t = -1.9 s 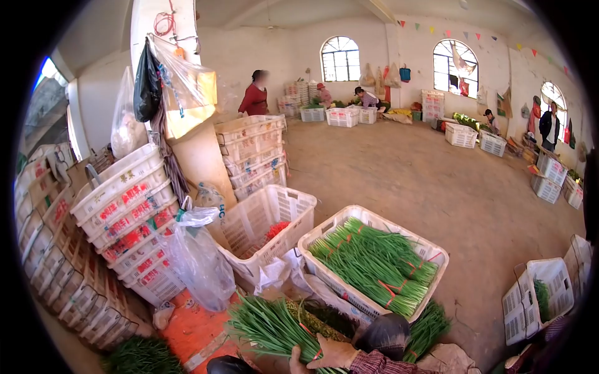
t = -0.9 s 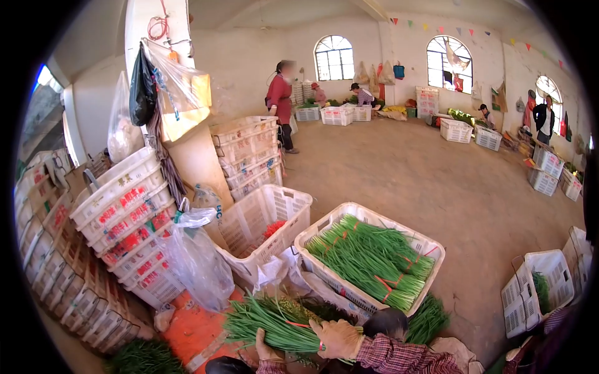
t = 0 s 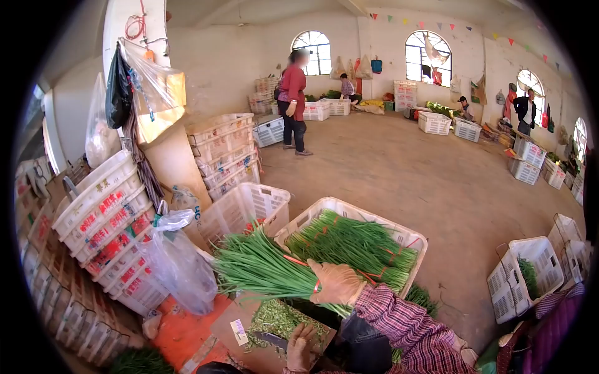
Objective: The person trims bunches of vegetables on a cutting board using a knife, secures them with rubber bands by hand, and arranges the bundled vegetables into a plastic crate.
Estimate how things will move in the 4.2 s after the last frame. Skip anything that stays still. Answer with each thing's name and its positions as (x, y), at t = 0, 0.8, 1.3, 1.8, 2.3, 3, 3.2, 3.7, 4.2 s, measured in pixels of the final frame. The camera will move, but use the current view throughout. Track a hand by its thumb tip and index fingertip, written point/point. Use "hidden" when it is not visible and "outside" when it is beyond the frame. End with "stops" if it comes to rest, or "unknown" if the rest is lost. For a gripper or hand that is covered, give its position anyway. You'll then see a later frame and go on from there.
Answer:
banded bunch of green chives: (281, 274) (277, 297) (279, 299) (279, 300) (281, 301) (283, 298) (287, 299) (282, 304) (273, 310)
left hand: (296, 337)/(298, 323) (278, 300)/(290, 290) (295, 307)/(300, 299) (297, 318)/(298, 305) (303, 321)/(299, 308) (311, 325)/(301, 312) (313, 327)/(301, 313) (307, 333)/(295, 321) (301, 330)/(287, 321)
right hand: (312, 300)/(312, 260) (315, 301)/(313, 296) (304, 310)/(294, 298) (300, 302)/(302, 297) (296, 295)/(288, 277) (291, 296)/(284, 291) (288, 279)/(284, 274) (288, 237)/(286, 230) (276, 267)/(272, 259)

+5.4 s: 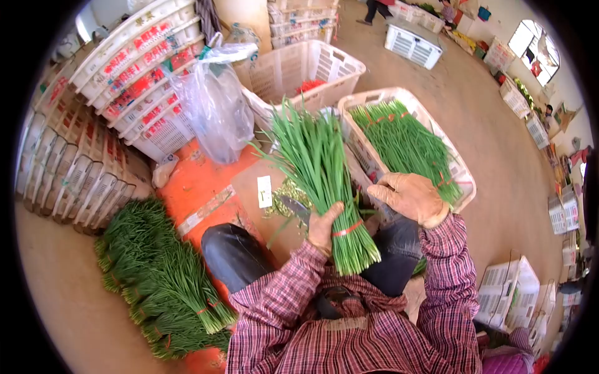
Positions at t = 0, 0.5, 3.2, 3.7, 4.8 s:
banded bunch of green chives: (323, 185) (338, 189) hidden hidden (327, 194)
left hand: (341, 205)/(335, 195) (346, 191)/(348, 191) unknown
right hand: (374, 190)/(384, 189) (351, 226)/(353, 213) unknown

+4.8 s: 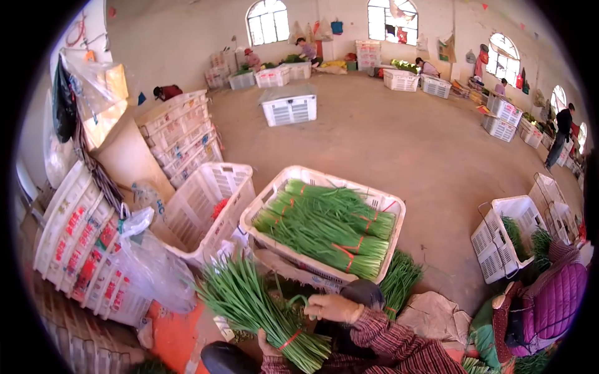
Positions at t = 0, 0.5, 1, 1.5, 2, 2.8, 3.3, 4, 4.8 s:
banded bunch of green chives: (260, 313) (245, 321) (247, 324) (252, 321) (250, 323) (245, 317) (244, 311) (312, 188) (329, 229)
left hand: (260, 328)/(270, 314) (240, 338)/(248, 319) (240, 341)/(249, 320) (248, 341)/(262, 323) (251, 344)/(260, 328) (256, 332)/(261, 318) (257, 326)/(262, 313) (302, 179)/(303, 177) (377, 241)/(370, 236)
right hand: (305, 310)/(309, 312) (299, 289)/(300, 281) (277, 322)/(270, 306) (276, 320)/(277, 315) (269, 295)/(268, 283) (280, 344)/(288, 318) (281, 346)/(285, 309) (348, 209)/(342, 183) (363, 228)/(368, 220)

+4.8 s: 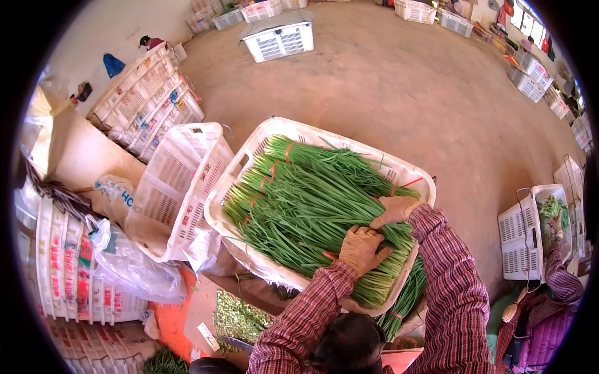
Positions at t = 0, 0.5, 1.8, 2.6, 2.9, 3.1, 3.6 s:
left hand: (390, 251)/(381, 238) (380, 252)/(375, 237) (264, 361)/(258, 347) outside outside outside outside
right hand: (371, 229)/(380, 206) (369, 236)/(374, 217) (296, 344)/(293, 322) (272, 344)/(275, 329) (274, 336)/(273, 322) (274, 334)/(273, 319) (276, 329)/(272, 316)

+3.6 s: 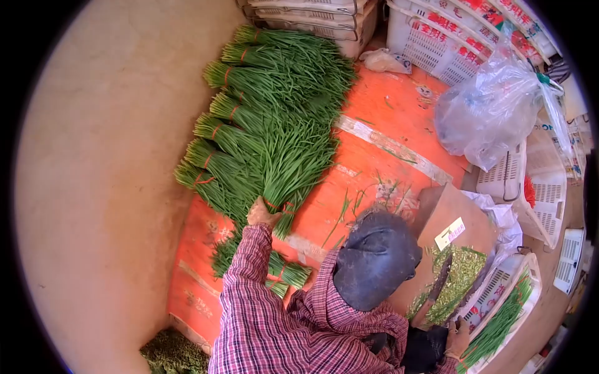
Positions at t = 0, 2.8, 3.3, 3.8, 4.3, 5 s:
banded bunch of green chives: (285, 173) (347, 175) (347, 187) (354, 186) (378, 92) (435, 276)
knife with dark blade: (438, 285) (438, 285) (442, 277) (445, 275) (447, 292) (452, 309)
left hand: (280, 215)/(259, 198) (301, 63)/(281, 59) (327, 232)/(312, 209) (332, 229)/(314, 208) (364, 126)/(365, 125) (438, 274)/(433, 271)
right hand: (453, 323)/(461, 318) (442, 305)/(444, 306) (443, 298)/(443, 308) (431, 306)/(434, 307) (428, 311)/(437, 305) (426, 326)/(435, 319)

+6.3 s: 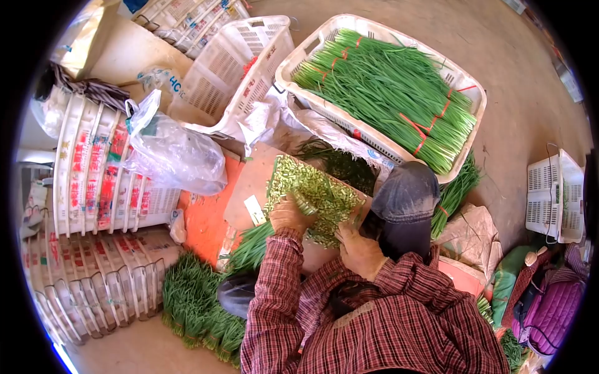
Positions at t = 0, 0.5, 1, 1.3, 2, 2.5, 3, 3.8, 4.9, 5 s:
banded bunch of green chives: (267, 232) (267, 231) (268, 229) (265, 234) (245, 261) (276, 283) (290, 278) (287, 265) stops
knife with dark blade: (325, 211) (323, 213) (314, 204) (322, 215) (295, 212) hidden hidden hidden hidden hidden
left hand: (316, 218)/(287, 196) (315, 217)/(290, 199) (315, 217)/(290, 201) (314, 219)/(287, 196) (214, 254)/(220, 218) (225, 284)/(200, 211) (250, 233)/(226, 218) (169, 249)/(162, 212) (271, 252)/(261, 214) (274, 249)/(263, 212)
right hand: (342, 245)/(343, 220) (336, 235)/(338, 229) (326, 223)/(328, 219) (336, 234)/(341, 229) (299, 236)/(302, 209) (287, 292)/(277, 239) (296, 283)/(291, 235) (291, 276)/(288, 233) (247, 237)/(234, 220) (253, 231)/(242, 220)

